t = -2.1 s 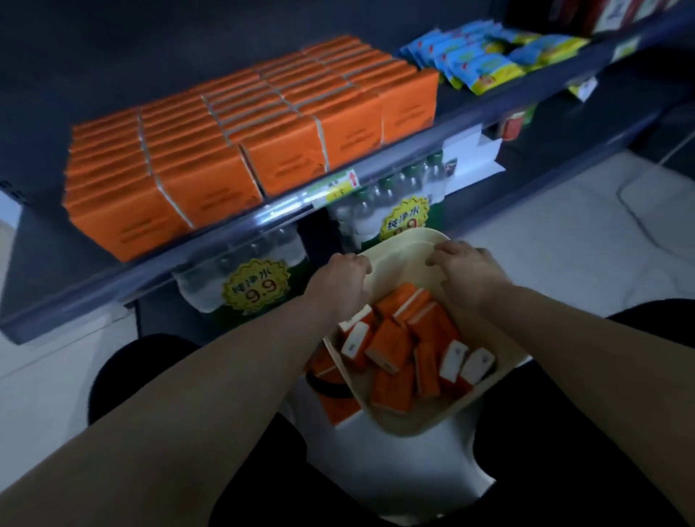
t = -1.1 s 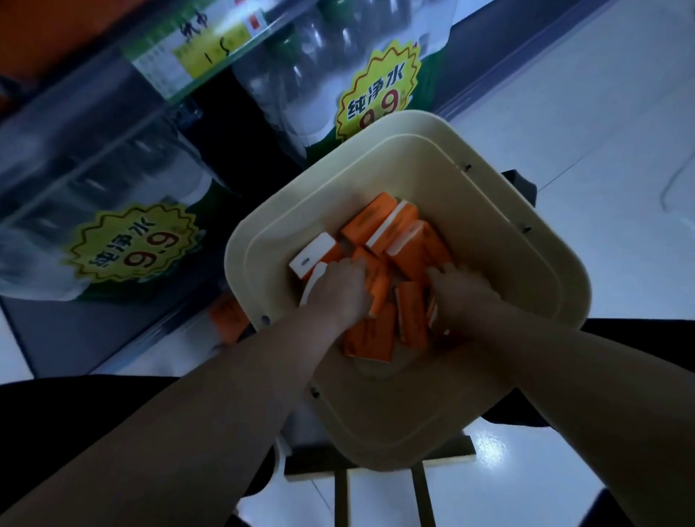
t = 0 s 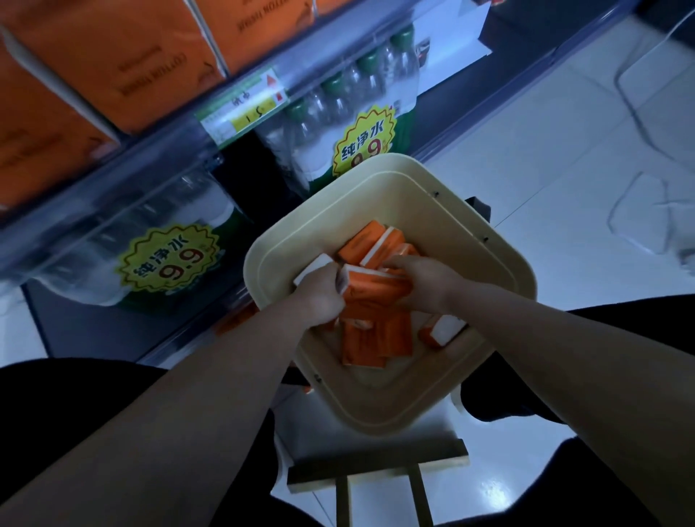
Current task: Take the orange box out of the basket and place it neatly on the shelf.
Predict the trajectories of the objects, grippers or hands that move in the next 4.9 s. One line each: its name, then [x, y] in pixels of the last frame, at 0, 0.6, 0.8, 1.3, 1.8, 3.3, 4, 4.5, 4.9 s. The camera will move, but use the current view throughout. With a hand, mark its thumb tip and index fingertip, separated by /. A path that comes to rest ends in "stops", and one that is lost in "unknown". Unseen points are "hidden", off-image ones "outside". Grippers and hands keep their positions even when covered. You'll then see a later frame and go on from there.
orange tissue pack: [375, 285] [391, 266] [391, 274] [423, 285] [419, 279] outside outside outside outside
orange tissue pack: [397, 331] [397, 331] [397, 331] [397, 331] [399, 321] outside outside outside outside
left hand: [338, 301]/[340, 292] [396, 298]/[357, 226] [376, 302]/[363, 247] [379, 304]/[370, 303] [390, 332]/[372, 319] outside outside outside outside
right hand: [387, 305]/[380, 267] [406, 276]/[408, 252] [412, 287]/[413, 254] [442, 278]/[438, 261] [436, 280]/[432, 262] outside outside outside outside

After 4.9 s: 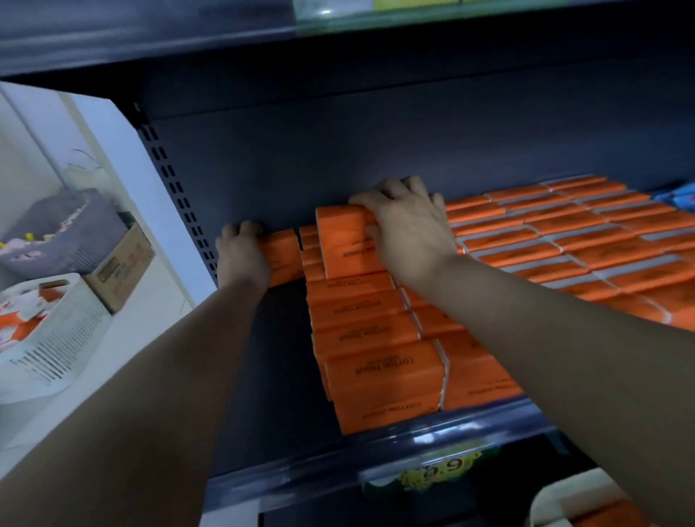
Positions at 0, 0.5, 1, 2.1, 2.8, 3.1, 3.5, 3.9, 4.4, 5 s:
orange tissue pack: [350, 240] [278, 259] [267, 297] [270, 275] [271, 294] stops
orange tissue pack: [278, 258] [259, 250] stops
left hand: [255, 252]/[258, 225] [255, 277]/[252, 225] [232, 297]/[226, 282] [243, 282]/[231, 255] [511, 480]/[485, 402] outside/[685, 521] outside outside outside outside
right hand: [381, 216]/[352, 183] [304, 233]/[271, 202] [325, 272]/[323, 256] [324, 276]/[324, 267] [645, 521]/[605, 437] outside outside outside outside outside

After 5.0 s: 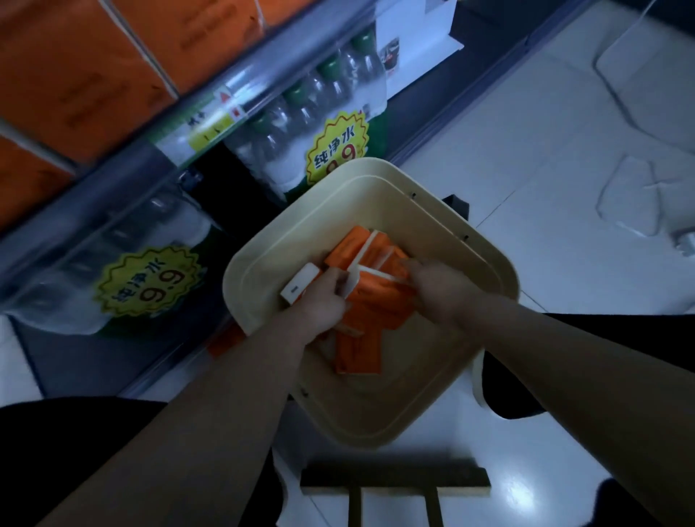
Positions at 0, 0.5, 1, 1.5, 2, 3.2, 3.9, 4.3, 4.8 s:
orange tissue pack: [378, 293] [348, 294] [376, 304] [392, 292] [403, 300] [360, 310] outside hidden outside
orange tissue pack: [354, 319] [354, 319] [354, 319] [354, 304] [355, 304] [306, 278] outside outside outside
left hand: [348, 305]/[352, 282] [343, 309]/[322, 257] [357, 322]/[336, 292] [334, 293]/[330, 292] [368, 319]/[338, 309] [298, 297]/[277, 271] outside outside outside
right hand: [412, 295]/[401, 264] [362, 295]/[352, 267] [396, 311]/[384, 269] [409, 288]/[399, 266] [421, 298]/[410, 271] [384, 299]/[363, 269] outside unknown

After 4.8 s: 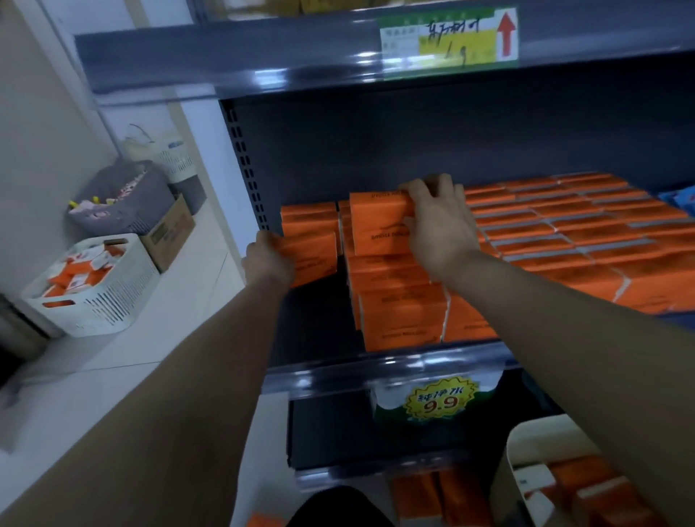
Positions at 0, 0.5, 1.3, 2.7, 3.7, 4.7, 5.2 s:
orange tissue pack: [381, 223] [378, 221] [302, 261] [309, 257] stops
orange tissue pack: [307, 258] [315, 245] [310, 233] stops
left hand: [280, 255]/[278, 242] [286, 245]/[282, 219] [276, 260]/[282, 235] [395, 280]/[401, 257] [627, 505]/[617, 492] [579, 490]/[573, 482] unknown
right hand: [420, 216]/[405, 178] [408, 209]/[396, 177] [368, 249]/[351, 225] [494, 303]/[480, 280] outside/[684, 524] outside outside

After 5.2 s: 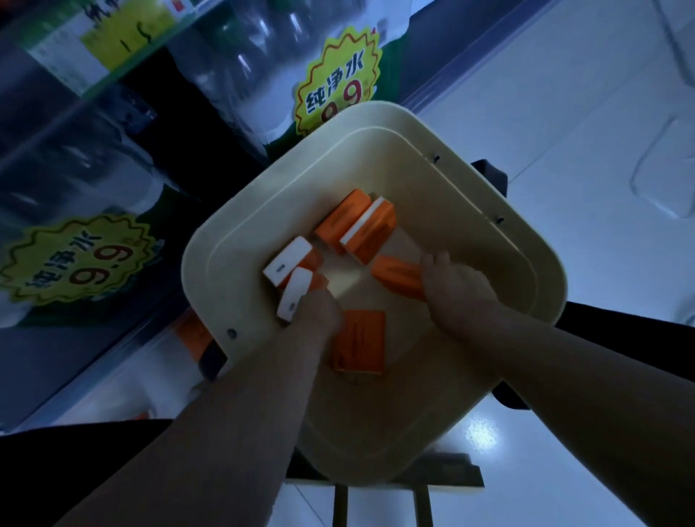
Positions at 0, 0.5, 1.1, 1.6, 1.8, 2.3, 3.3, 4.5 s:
orange tissue pack: [400, 277] [401, 281] [396, 273] [372, 272] [217, 340] hidden hidden outside
orange tissue pack: [359, 341] [369, 338] [371, 323] [272, 385] outside hidden outside hidden
right hand: [435, 280]/[429, 257] [433, 279]/[430, 267] [434, 278]/[425, 260] [454, 289]/[435, 224] [404, 310]/[337, 158] unknown

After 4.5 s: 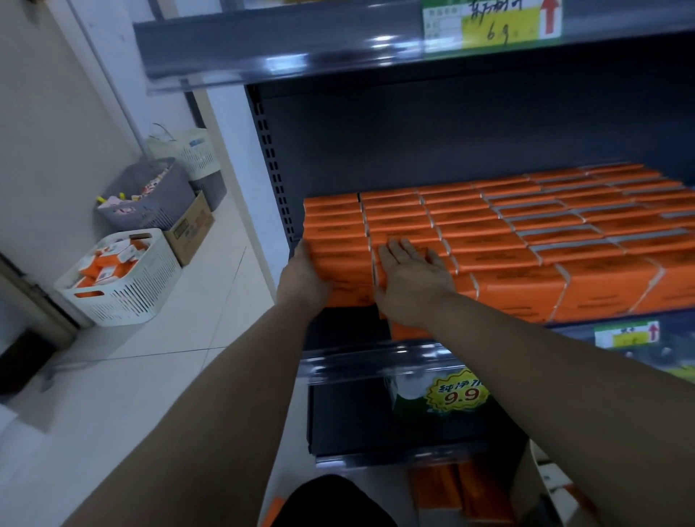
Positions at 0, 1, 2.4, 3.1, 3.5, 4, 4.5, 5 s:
orange tissue pack: [332, 210] [332, 210] [332, 210] [338, 210] [355, 207] stops
orange tissue pack: [331, 201] [331, 201] [331, 201] [335, 200] [351, 197] stops
orange tissue pack: [333, 221] [333, 221] [361, 217] stops
orange tissue pack: [344, 279] [361, 282] [374, 283] stops
left hand: [331, 276]/[316, 241] [369, 270]/[331, 240] [355, 219]/[338, 214] [324, 197]/[313, 197] [343, 197]/[341, 205] [349, 209]/[342, 202] [373, 247]/[350, 232] [357, 227]/[353, 220]
right hand: [374, 281]/[383, 238] [385, 268]/[393, 225] [396, 242]/[396, 212] [377, 223]/[380, 202] [383, 224]/[385, 202] [399, 244]/[398, 216] [412, 282]/[413, 240] [408, 256]/[412, 222]

